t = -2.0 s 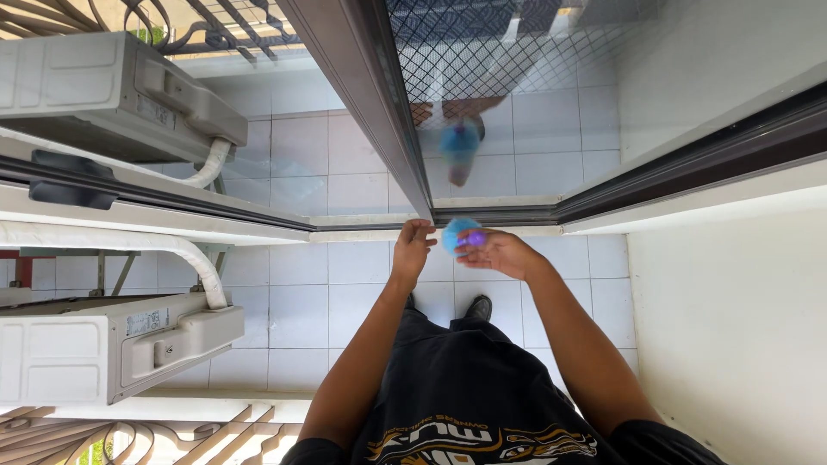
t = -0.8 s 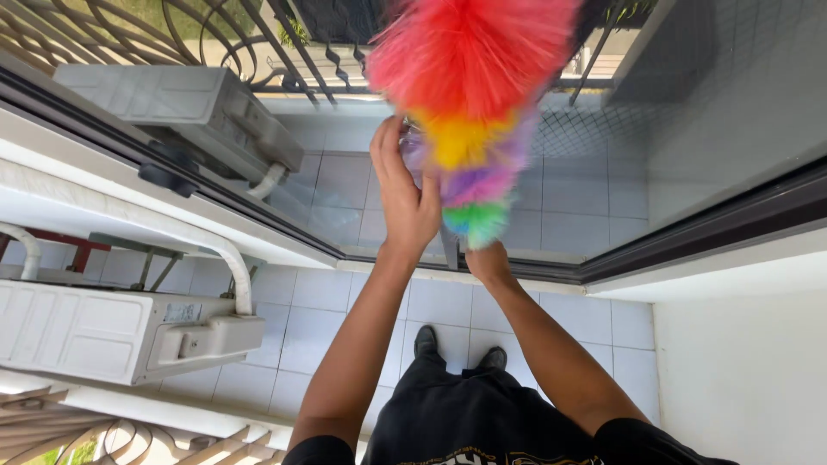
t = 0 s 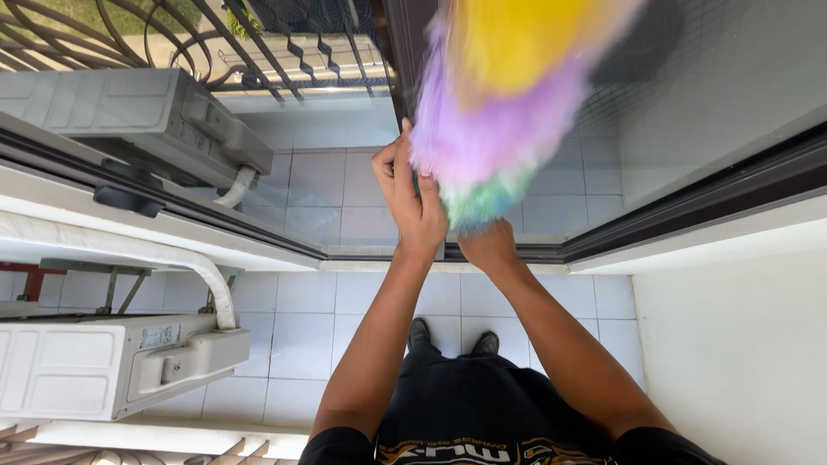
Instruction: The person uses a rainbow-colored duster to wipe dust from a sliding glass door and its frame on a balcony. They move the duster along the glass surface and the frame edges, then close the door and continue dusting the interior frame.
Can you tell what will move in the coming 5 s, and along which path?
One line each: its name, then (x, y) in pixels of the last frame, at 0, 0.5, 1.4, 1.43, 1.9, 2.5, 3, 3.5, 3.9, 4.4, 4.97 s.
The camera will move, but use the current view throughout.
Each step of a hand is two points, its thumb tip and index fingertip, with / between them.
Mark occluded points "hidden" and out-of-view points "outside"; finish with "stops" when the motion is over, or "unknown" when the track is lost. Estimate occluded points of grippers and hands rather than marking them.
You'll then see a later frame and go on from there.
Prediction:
rainbow duster with purple handle: (491, 142) (467, 133) (469, 98) (465, 90) (506, 122) (482, 59) (476, 44) (536, 305) (541, 295) (615, 227) (806, 112)
left hand: (427, 164)/(409, 126) (428, 164)/(412, 128) (425, 171)/(404, 135) (427, 171)/(403, 134) (467, 179)/(456, 141) (409, 164)/(395, 140) (401, 174)/(406, 155) (464, 214)/(444, 201) (513, 231)/(509, 230) (632, 169)/(628, 126) (726, 100)/(749, 50)
right hand: (467, 227)/(468, 226) (465, 230)/(469, 229) (457, 150)/(459, 143) (459, 151)/(463, 147) (465, 236)/(462, 218) (481, 183)/(468, 197) (478, 136)/(465, 158) (599, 390)/(603, 388) (592, 387)/(597, 388) (559, 284)/(566, 269) (700, 202)/(710, 185)

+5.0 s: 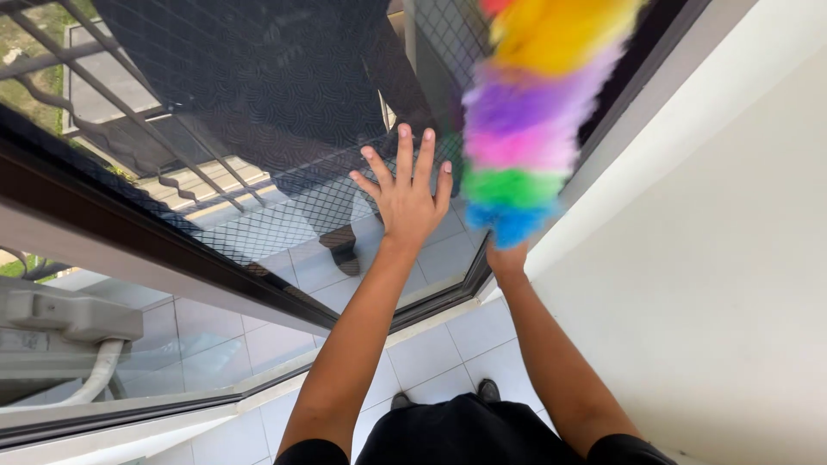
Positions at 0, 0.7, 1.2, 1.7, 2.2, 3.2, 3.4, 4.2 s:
rainbow duster with purple handle: (527, 142) (544, 159) (517, 168) (565, 64) (603, 3) outside (611, 33) outside
left hand: (444, 165)/(427, 133) (438, 164)/(424, 140) (517, 204)/(514, 194) (504, 147)/(497, 111) (512, 161)/(506, 122) (530, 135)/(532, 107) (523, 141)/(533, 117) (523, 148)/(534, 123)
right hand: (501, 227)/(499, 213) (503, 214)/(512, 194) (486, 265)/(484, 275) (514, 212)/(499, 217) (530, 156)/(511, 184) (593, 94)/(562, 106) (534, 221)/(521, 223) (547, 148)/(527, 164)

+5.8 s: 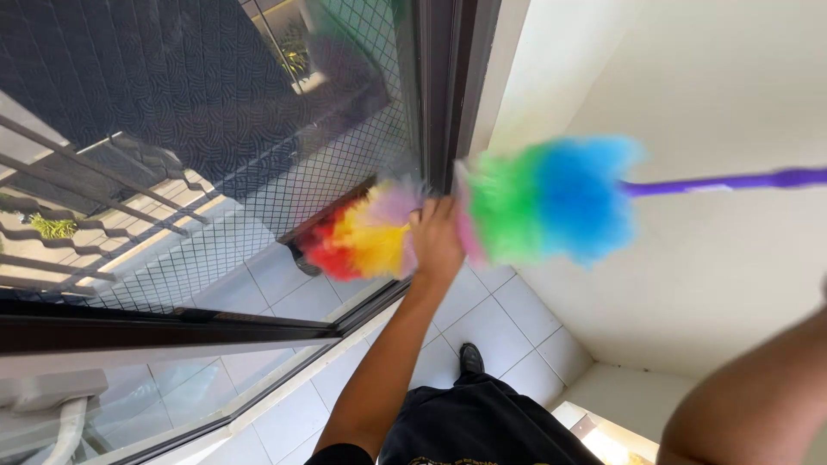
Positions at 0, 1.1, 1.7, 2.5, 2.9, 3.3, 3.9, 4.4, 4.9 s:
rainbow duster with purple handle: hidden (420, 223) (424, 229) (421, 234) (428, 175) (424, 244) (443, 258) (410, 265) (342, 312)
left hand: (463, 220)/(464, 198) (409, 215)/(401, 187) (394, 202)/(397, 194) (392, 205)/(396, 196) (393, 208)/(396, 199) (391, 205)/(395, 197) (392, 196)/(396, 187) (367, 213)/(368, 201) (143, 330)/(75, 367)

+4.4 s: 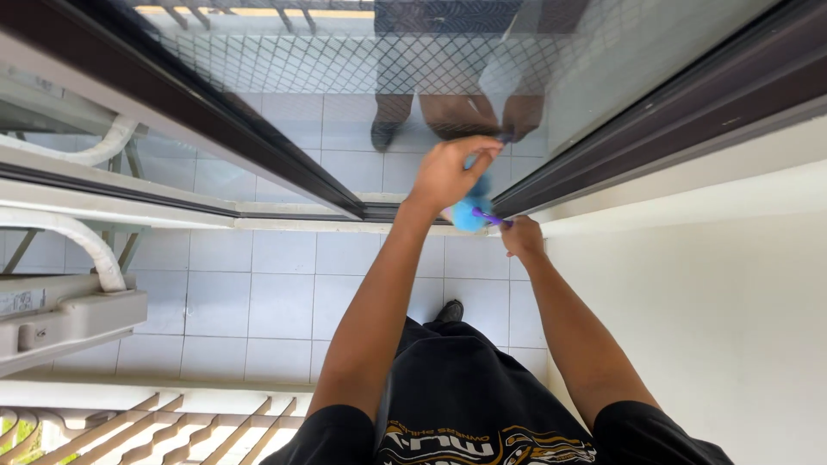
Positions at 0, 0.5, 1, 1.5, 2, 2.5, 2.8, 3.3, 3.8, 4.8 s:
rainbow duster with purple handle: (469, 214) (381, 210) (389, 217) (377, 225) (365, 225) (449, 222) (443, 222) (455, 230) (442, 221) (393, 220)
left hand: (483, 154)/(493, 143) (205, 122)/(127, 118) (245, 125)/(179, 120) (250, 128)/(185, 126) (249, 129)/(186, 127) (241, 131)/(180, 128) (229, 131)/(169, 129) stops
right hand: (507, 220)/(518, 232) (447, 223)/(457, 225) (420, 238)/(426, 247) (402, 242)/(405, 252) (398, 238)/(404, 247) (442, 241)/(448, 250) (456, 251)/(462, 256) (468, 261)/(468, 266) (457, 256)/(455, 270) (411, 254)/(413, 268)

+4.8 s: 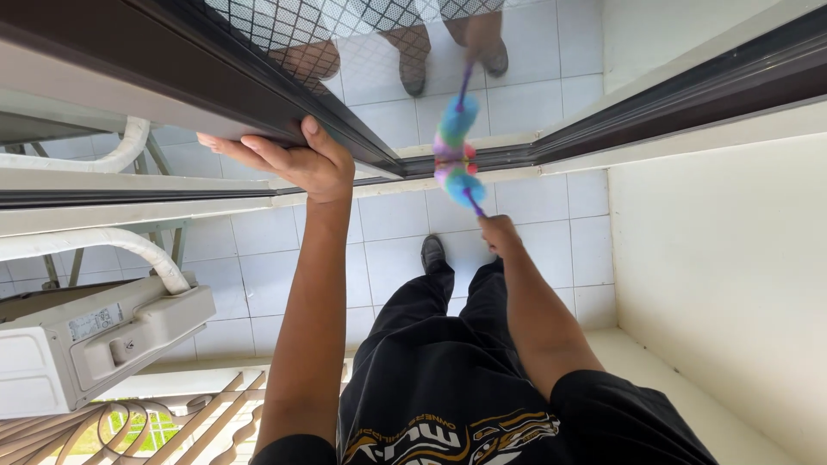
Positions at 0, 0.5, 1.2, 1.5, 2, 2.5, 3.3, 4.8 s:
rainbow duster with purple handle: (459, 183) (436, 182) (452, 179) (468, 178) (458, 176) (458, 179) (367, 203) (601, 169)
left hand: (305, 127)/(244, 140) (314, 129)/(258, 148) (318, 133)/(258, 149) (316, 129)/(257, 146) (309, 133)/(250, 151) (356, 216)/(341, 191) (387, 252)/(390, 234) (457, 193)/(454, 164)
right hand: (483, 218)/(487, 233) (450, 214)/(459, 231) (508, 194)/(525, 204) (524, 193)/(538, 201) (529, 183)/(545, 188) (488, 177)/(506, 180) (391, 147)/(389, 147) (669, 183)/(664, 179)

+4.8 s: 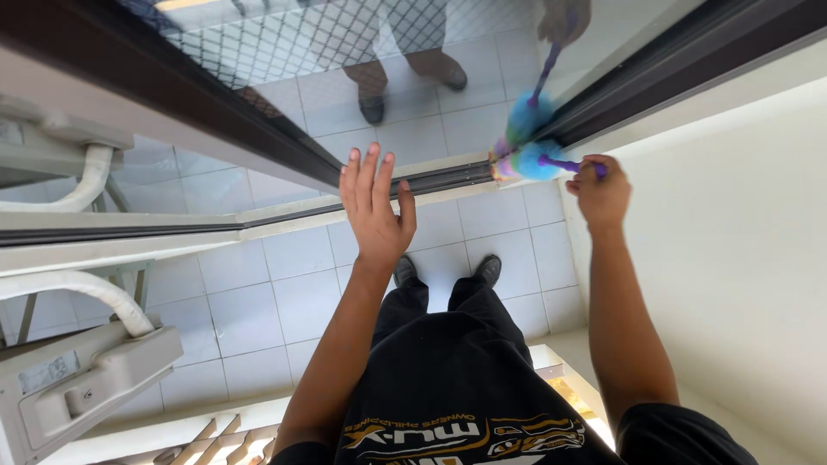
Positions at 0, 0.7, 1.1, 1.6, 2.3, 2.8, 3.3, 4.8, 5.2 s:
rainbow duster with purple handle: (530, 160) (510, 188) (509, 168) (479, 172) (412, 187) (397, 199) (416, 190) (396, 178) (397, 184)
left hand: (399, 185)/(391, 156) (404, 180)/(377, 140) (317, 178)/(256, 174) (295, 152)/(208, 154) (299, 168)/(223, 154) (299, 175)/(231, 157) (304, 173)/(229, 158) (317, 219)/(284, 186) (324, 227)/(319, 202)
right hand: (586, 166)/(582, 164) (565, 200)/(561, 204) (540, 192)/(540, 197) (511, 191)/(512, 198) (432, 212)/(437, 220) (431, 217)/(436, 227) (466, 216)/(466, 223) (422, 194)/(418, 195) (423, 191)/(431, 204)

